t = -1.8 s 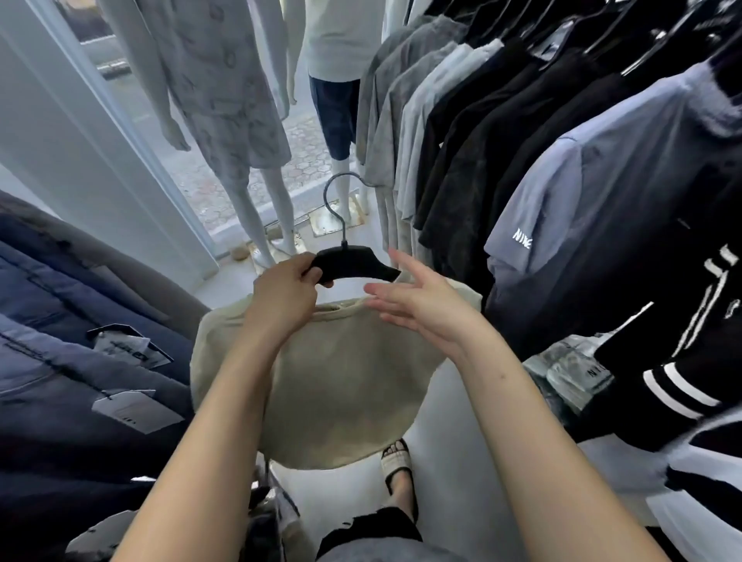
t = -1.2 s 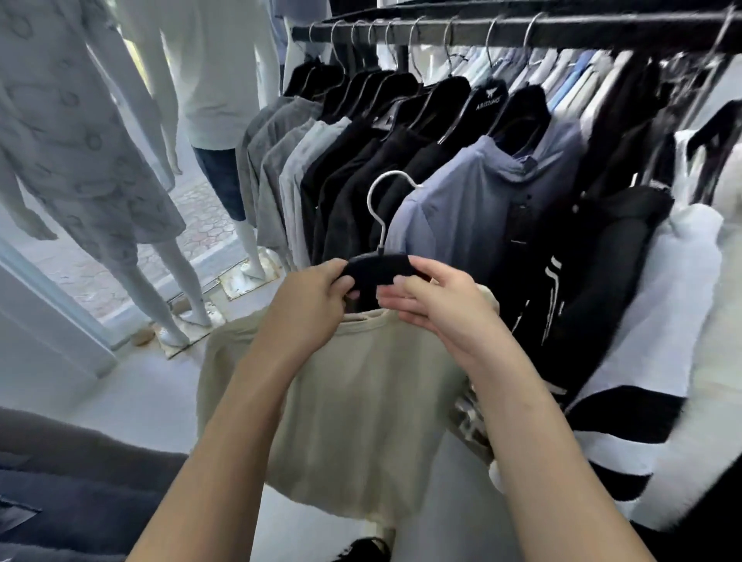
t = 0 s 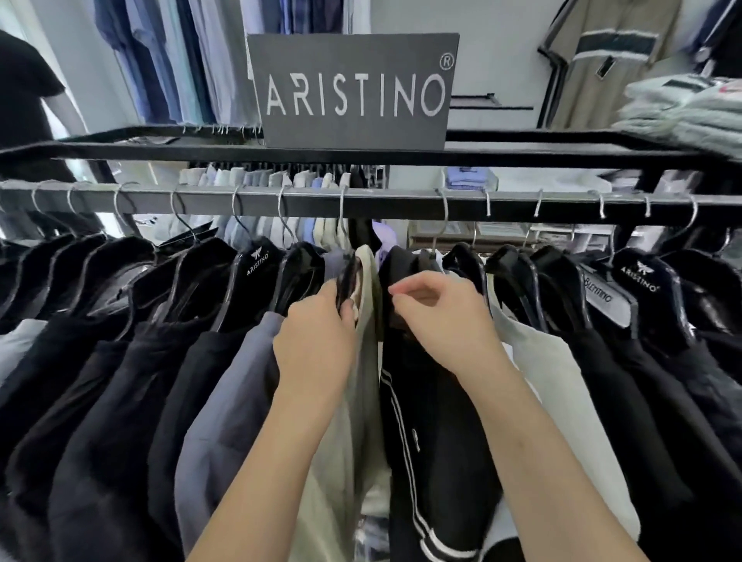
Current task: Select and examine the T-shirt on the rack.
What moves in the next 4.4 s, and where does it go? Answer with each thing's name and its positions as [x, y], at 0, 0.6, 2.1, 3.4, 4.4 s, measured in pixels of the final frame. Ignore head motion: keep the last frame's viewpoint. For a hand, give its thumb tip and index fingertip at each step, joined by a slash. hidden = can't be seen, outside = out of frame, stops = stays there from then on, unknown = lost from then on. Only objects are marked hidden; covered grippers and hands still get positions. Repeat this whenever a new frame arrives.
beige T-shirt on hanger: [345, 463] [316, 465] stops
black shirt with white-striped cuffs: [435, 440] [375, 450] [380, 401] stops
white T-shirt with black sleeve bands: [501, 527] [491, 462] [427, 454] outside outside
cream T-shirt with black label: [568, 417] hidden [592, 476] [566, 482] [561, 516]
left hand: [348, 295]/[343, 298] [385, 339]/[391, 284] [414, 322]/[429, 296] [450, 436]/[460, 422] outside
right hand: [397, 298]/[384, 293] [473, 296]/[464, 278] [544, 303]/[519, 293] [514, 335]/[482, 315] outside

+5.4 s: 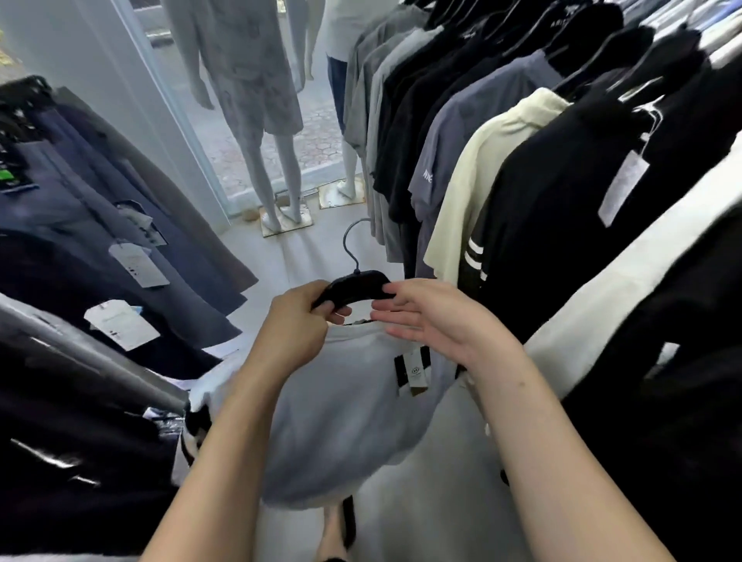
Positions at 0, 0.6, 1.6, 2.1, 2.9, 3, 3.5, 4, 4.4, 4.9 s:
white T-shirt with black sleeve bands: [342, 406] [444, 310] [589, 244] [624, 204] stops
cream T-shirt with black label: [626, 284] [626, 284] [626, 284] [558, 240] [572, 234] [568, 240] [559, 282] [502, 290] [416, 326] [350, 398]
black T-shirt with alo logo: hidden hidden [650, 263] [666, 303] [628, 310] [626, 312] [607, 325] [624, 336] [635, 355] [635, 355]
left hand: [325, 300]/[349, 294] [494, 197]/[522, 191] [695, 70]/[713, 44] [669, 117]/outside [708, 95]/outside [715, 93]/outside [721, 134]/outside [538, 207]/[569, 182] [413, 251]/[436, 220] [308, 291]/[327, 257]
right hand: [387, 298]/[380, 294] [531, 187]/[531, 174] outside outside outside outside [735, 194]/[729, 202] [739, 200]/[734, 201] [506, 256]/[526, 212] [390, 286]/[404, 285]

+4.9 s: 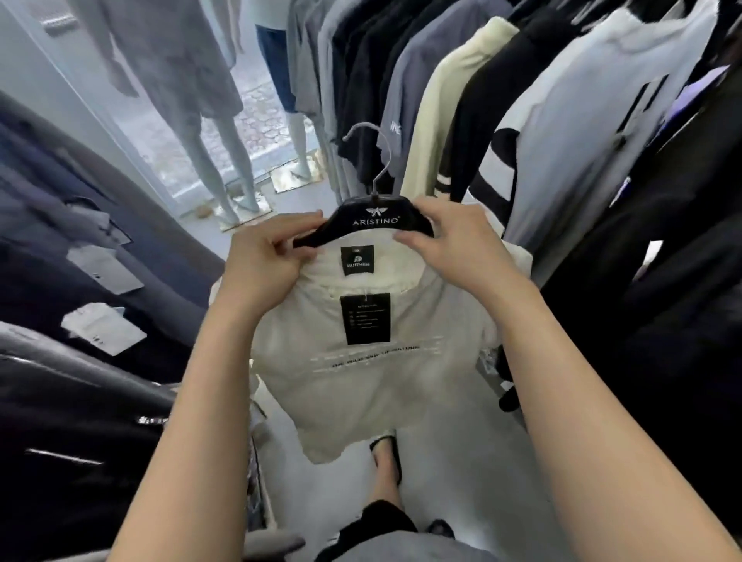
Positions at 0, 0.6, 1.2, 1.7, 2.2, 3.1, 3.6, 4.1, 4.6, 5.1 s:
cream T-shirt with black label: [365, 353] [363, 352] [337, 384] [387, 366] [457, 328] [553, 146] [580, 154] [582, 137] [582, 123] [546, 153]
left hand: [311, 250]/[325, 211] [383, 263]/[370, 277] [308, 270]/[319, 284] [370, 268]/[384, 276] [448, 193]/[443, 209] outside outside outside outside [717, 7]/outside
right hand: [394, 230]/[405, 228] [390, 279]/[393, 289] [338, 282]/[334, 268] [436, 231]/[418, 253] [621, 121]/[636, 121] outside outside outside outside outside

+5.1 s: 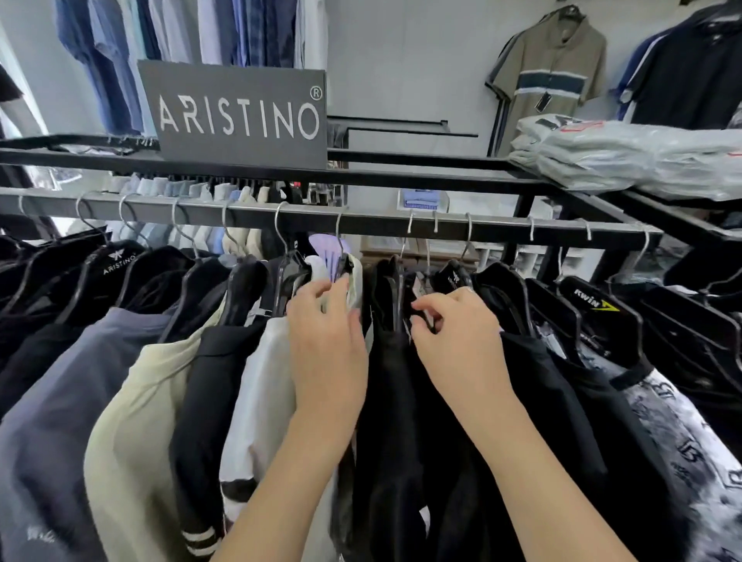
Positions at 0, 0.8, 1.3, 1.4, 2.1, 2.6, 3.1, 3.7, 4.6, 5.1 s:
cream T-shirt with black label: [325, 510] [337, 417] stops
black T-shirt with alo logo: [385, 440] [348, 429] [343, 437] [349, 430] [349, 558] outside outside outside outside outside
black T-shirt on Domino hanger: [435, 452] [498, 469] [499, 481] [491, 470] [511, 530] hidden hidden hidden hidden [527, 561]
left hand: [353, 312]/[343, 282] [360, 341]/[362, 295] [349, 333]/[346, 336] [354, 319]/[351, 327] [336, 515]/[330, 456] outside unknown
right hand: [418, 312]/[413, 298] [484, 330]/[458, 302] [492, 332]/[463, 300] [491, 336]/[461, 306] [468, 371]/[455, 333] outside outside outside [359, 552]/outside [413, 392]/[397, 397]

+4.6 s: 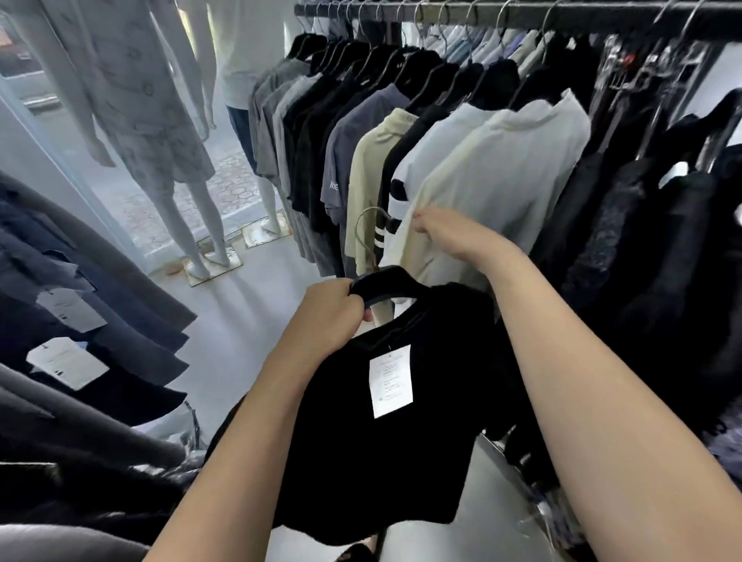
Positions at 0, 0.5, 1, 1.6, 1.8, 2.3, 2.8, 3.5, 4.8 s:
black T-shirt with alo logo: [377, 429] [430, 301] [501, 230] [489, 185] stops
black T-shirt on Domino hanger: hidden [521, 299] [521, 299] [517, 243] [507, 227] [492, 222] [522, 234] [448, 339] [322, 457]
dark mottled T-shirt: [609, 238] [609, 238] [609, 238] [566, 239] [572, 256] [547, 271] [567, 267] [610, 246] [610, 246]
left hand: [353, 304]/[372, 313] [475, 194]/[474, 200] [562, 95]/[562, 106] [595, 169]/[596, 129] [568, 153]/[583, 122] [556, 153]/[579, 137] [585, 160]/[589, 146] [446, 271]/[463, 240] [302, 353]/[289, 352]
right hand: [426, 222]/[419, 235] [508, 148]/[501, 159] [605, 118]/[599, 107] [645, 116]/[646, 138] [682, 123]/[684, 139] [618, 145]/[625, 129] [623, 155]/[644, 133] [557, 232]/[553, 194] [291, 382]/[270, 367]

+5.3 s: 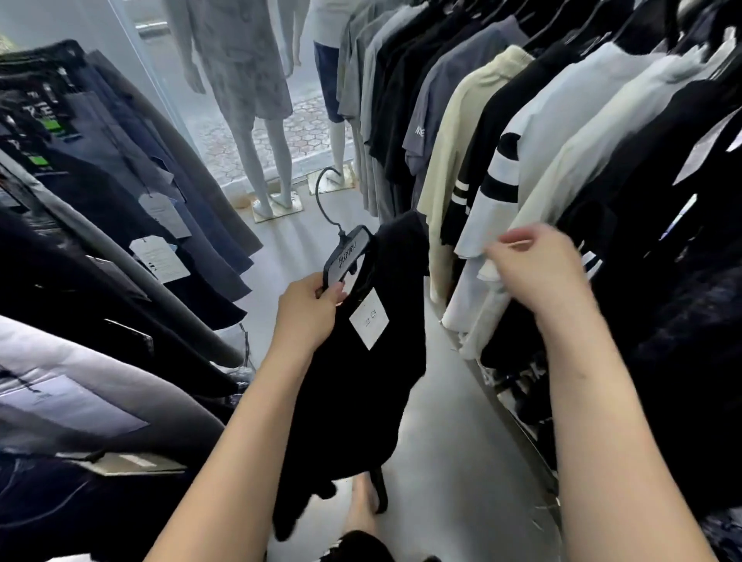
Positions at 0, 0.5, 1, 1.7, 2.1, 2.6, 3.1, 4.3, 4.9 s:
black T-shirt on Domino hanger: [359, 371] [414, 382] [485, 316] [687, 120] [654, 150] outside stops
dark mottled T-shirt: [690, 313] [690, 313] [690, 313] [690, 313] [685, 216] [636, 236] [717, 186] stops
black T-shirt with small white chest mark: outside outside outside outside outside [730, 318] [684, 302] [617, 340] [478, 401]
left hand: [338, 283]/[351, 279] [406, 262]/[424, 267] [503, 217]/[508, 229] [728, 62]/[735, 62] outside outside outside [701, 248]/outside [448, 312]/[494, 296]
right hand: [493, 242]/[497, 233] [548, 195]/[582, 177] [553, 146]/[533, 162] outside outside outside outside outside [559, 296]/[556, 282]

